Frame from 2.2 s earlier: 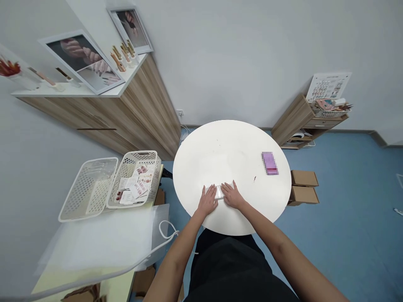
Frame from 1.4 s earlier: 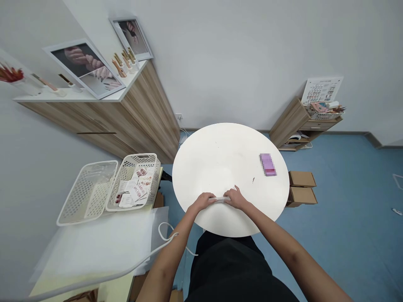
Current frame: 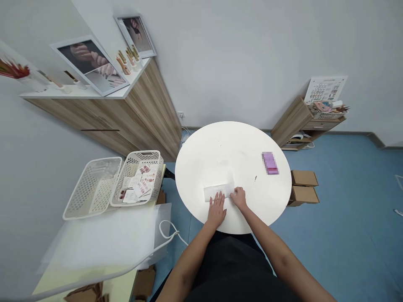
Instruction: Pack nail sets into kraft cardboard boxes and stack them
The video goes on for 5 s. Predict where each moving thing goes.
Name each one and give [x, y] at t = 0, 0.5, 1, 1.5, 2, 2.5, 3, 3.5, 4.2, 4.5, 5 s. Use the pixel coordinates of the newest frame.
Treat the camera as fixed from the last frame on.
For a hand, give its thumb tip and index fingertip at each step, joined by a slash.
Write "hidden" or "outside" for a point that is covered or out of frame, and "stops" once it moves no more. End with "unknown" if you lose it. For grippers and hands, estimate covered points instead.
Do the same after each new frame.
nail set in white foam wrap: [219, 192] [216, 190] [216, 190] [219, 182] [219, 180] [218, 179] [217, 175] [215, 176] [212, 169] [208, 167] [207, 167]
left hand: [225, 209]/[226, 194] [217, 205]/[217, 190] [212, 197]/[213, 196] [219, 196]/[221, 189] [221, 199]/[223, 190] [218, 199]/[224, 190] [216, 177]/[215, 179] [212, 175]/[215, 174] [211, 169]/[211, 171] [206, 162]/[207, 166] [209, 179]/[211, 169]
right hand: [233, 194]/[233, 193] [223, 200]/[220, 199] [223, 204]/[220, 199] [225, 202]/[220, 199] [227, 198]/[222, 199] [225, 188]/[218, 185] [230, 186]/[225, 175] [221, 185]/[216, 178] [213, 169]/[211, 167] [212, 173]/[208, 164] [211, 174]/[208, 167]

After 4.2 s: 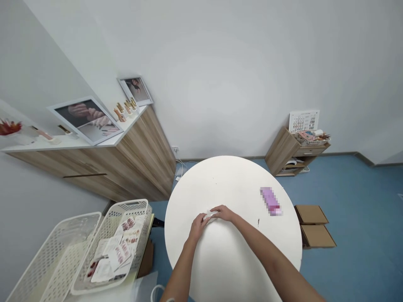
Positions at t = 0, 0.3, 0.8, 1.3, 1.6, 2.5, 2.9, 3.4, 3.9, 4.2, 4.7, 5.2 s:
folding kraft cardboard box: hidden hidden hidden hidden outside outside outside outside outside hidden outside [249, 246]
left hand: [209, 217]/[209, 218] [203, 208]/[204, 211] [208, 228]/[209, 214] [204, 238]/[207, 220] [185, 295]/[179, 273] outside outside outside outside unknown
right hand: [211, 216]/[209, 212] [210, 220]/[206, 208] [209, 222]/[205, 212] [216, 222]/[207, 213] [198, 261]/[184, 254] outside outside outside outside outside outside [267, 272]/[255, 264]

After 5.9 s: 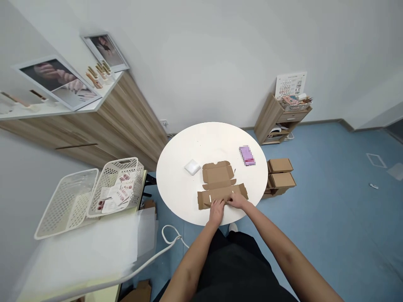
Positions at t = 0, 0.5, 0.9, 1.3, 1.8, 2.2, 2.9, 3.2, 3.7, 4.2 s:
left hand: [221, 204]/[226, 203] [220, 206]/[227, 203] [225, 204]/[227, 205] [225, 202]/[222, 183] stops

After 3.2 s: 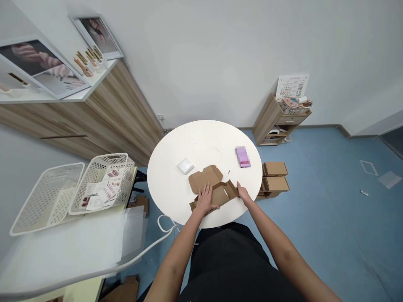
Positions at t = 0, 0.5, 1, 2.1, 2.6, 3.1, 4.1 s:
folding kraft cardboard box: [210, 189] [209, 187] [209, 187] [212, 193] [218, 182] stops
left hand: [219, 207]/[213, 184] [219, 208]/[213, 185] [220, 208]/[213, 184] [220, 212]/[218, 190] [218, 203]/[223, 183] [202, 196]/[200, 194] [205, 189]/[207, 185]
right hand: [237, 182]/[233, 191] [221, 192]/[226, 194] [226, 184]/[226, 192] [226, 194]/[228, 196] [221, 203]/[219, 183] stops

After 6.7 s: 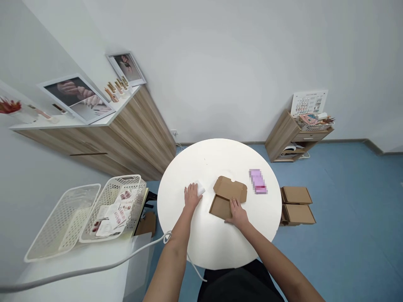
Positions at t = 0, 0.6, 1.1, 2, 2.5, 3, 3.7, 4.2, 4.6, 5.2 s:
nail set in white foam wrap: [198, 188] [203, 191] [224, 209] [223, 210] [223, 210] [223, 210] hidden hidden hidden hidden
folding kraft cardboard box: [227, 198] [227, 197] [227, 199] [226, 199] [225, 198] [226, 204] [228, 215] [227, 218] stops
left hand: [199, 194]/[198, 184] [200, 200]/[203, 189] [222, 216]/[227, 216] [211, 196]/[207, 192] [214, 183]/[211, 182] [215, 192]/[216, 191] [214, 230]/[217, 213] [217, 235]/[218, 219] [218, 235]/[217, 219] [212, 220]/[214, 216]
right hand: [226, 222]/[228, 199] [226, 223]/[228, 198] [228, 224]/[228, 198] [246, 194]/[248, 193] [239, 184]/[240, 185] [241, 193]/[237, 191] [246, 228]/[238, 210] [243, 233]/[238, 215] [242, 234]/[238, 215] [244, 215]/[240, 210]

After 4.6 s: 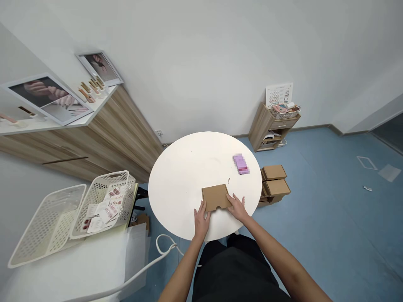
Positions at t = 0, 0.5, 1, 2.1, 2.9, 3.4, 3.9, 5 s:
folding kraft cardboard box: [215, 198] [215, 197] [215, 198] [213, 199] [210, 199] [217, 199] [264, 191] [279, 182]
left hand: [208, 212]/[206, 199] [201, 198]/[203, 195] [201, 198]/[202, 197] [213, 208]/[213, 193] [202, 200]/[199, 191] [207, 199]/[207, 196] [255, 196]/[252, 186] [275, 186]/[266, 179]
right hand: [229, 208]/[225, 193] [229, 191]/[225, 188] [226, 192]/[224, 191] [220, 206]/[215, 192] [219, 199]/[220, 186] [230, 193]/[229, 195] [280, 195]/[279, 190] [289, 184]/[287, 180]

